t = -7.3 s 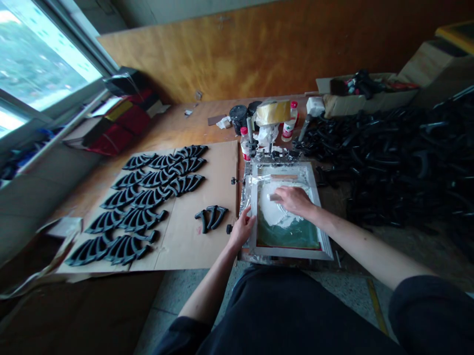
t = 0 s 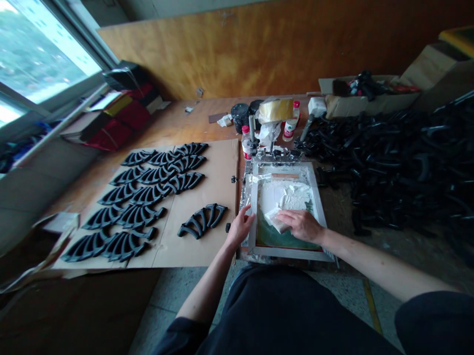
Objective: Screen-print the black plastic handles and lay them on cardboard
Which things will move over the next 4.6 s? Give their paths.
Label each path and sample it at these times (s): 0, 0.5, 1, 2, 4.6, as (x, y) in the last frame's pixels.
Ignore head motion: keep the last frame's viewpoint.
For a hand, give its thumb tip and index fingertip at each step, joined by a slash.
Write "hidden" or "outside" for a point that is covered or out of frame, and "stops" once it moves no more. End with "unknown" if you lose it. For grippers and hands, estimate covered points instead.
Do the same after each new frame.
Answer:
aluminium screen-printing frame: (287, 209) (300, 201) (326, 158) stops
small ink squeegee: (278, 221) (278, 143) stops
black plastic handle: (212, 214) (212, 214) (212, 214) (210, 207) (192, 204)
black plastic handle: (203, 218) (203, 218) (203, 218) (199, 209) (185, 203)
black plastic handle: (196, 224) (196, 224) (196, 224) (189, 211) (177, 204)
black plastic handle: (187, 230) (187, 230) (187, 230) (182, 213) (170, 206)
black plastic handle: hidden hidden (268, 202) hidden (163, 209)
left hand: (254, 214)/(251, 206) (238, 186)/(252, 189) (261, 200)/(270, 207) unknown
right hand: (284, 219)/(275, 219) (317, 159)/(314, 157) (275, 208)/(278, 210) (205, 223)/(210, 215) (359, 199)/(374, 198)

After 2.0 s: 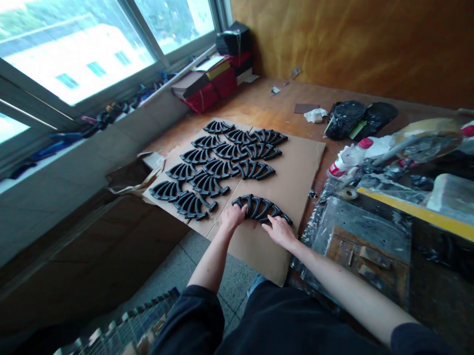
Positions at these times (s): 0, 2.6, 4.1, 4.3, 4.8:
aluminium screen-printing frame: (418, 209) (418, 209) (436, 311) (407, 288) (403, 284)
small ink squeegee: (452, 195) (452, 195) (452, 195) (400, 237) (389, 282)
black plastic handle: (273, 210) (256, 197) stops
black plastic handle: (263, 208) (249, 193) stops
black plastic handle: (255, 206) (243, 191) stops
black plastic handle: (247, 204) (236, 190) stops
right hand: (264, 225)/(268, 216) outside outside (387, 244)/(391, 228) (388, 284)/(375, 278)

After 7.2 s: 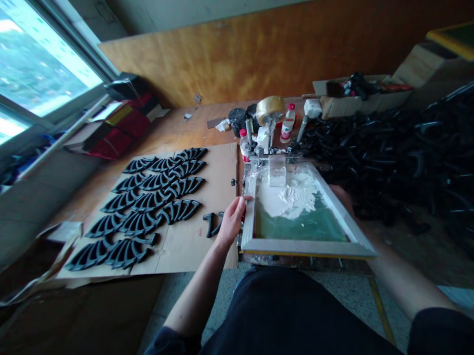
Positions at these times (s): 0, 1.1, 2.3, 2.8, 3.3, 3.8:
aluminium screen-printing frame: (295, 206) (288, 209) (324, 150) (324, 150) (298, 190) (286, 208)
small ink squeegee: (277, 172) (279, 196) (277, 140) (277, 140) (277, 140) (280, 218)
black plastic handle: hidden hidden (327, 202) (275, 210) hidden hidden
left hand: (244, 199)/(252, 198) (255, 215)/(251, 206) unknown
right hand: (321, 189)/(318, 192) (278, 204)/(271, 195) (330, 196)/(322, 195) (282, 211)/(274, 209) unknown

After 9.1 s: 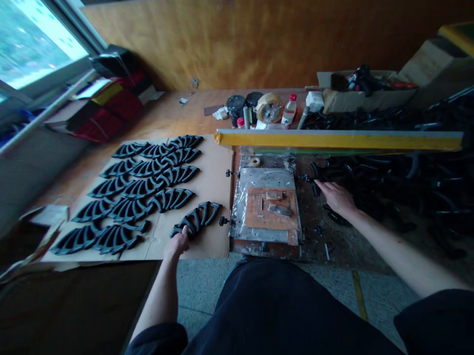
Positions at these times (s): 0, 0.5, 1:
aluminium screen-printing frame: (330, 141) (332, 140) (279, 202)
small ink squeegee: (276, 127) (276, 127) (273, 175)
left hand: (190, 228)/(189, 239) (222, 146)/(244, 148) (248, 210)/(244, 200)
right hand: (323, 194)/(312, 187) (276, 206)/(267, 201) (280, 178)/(282, 164)

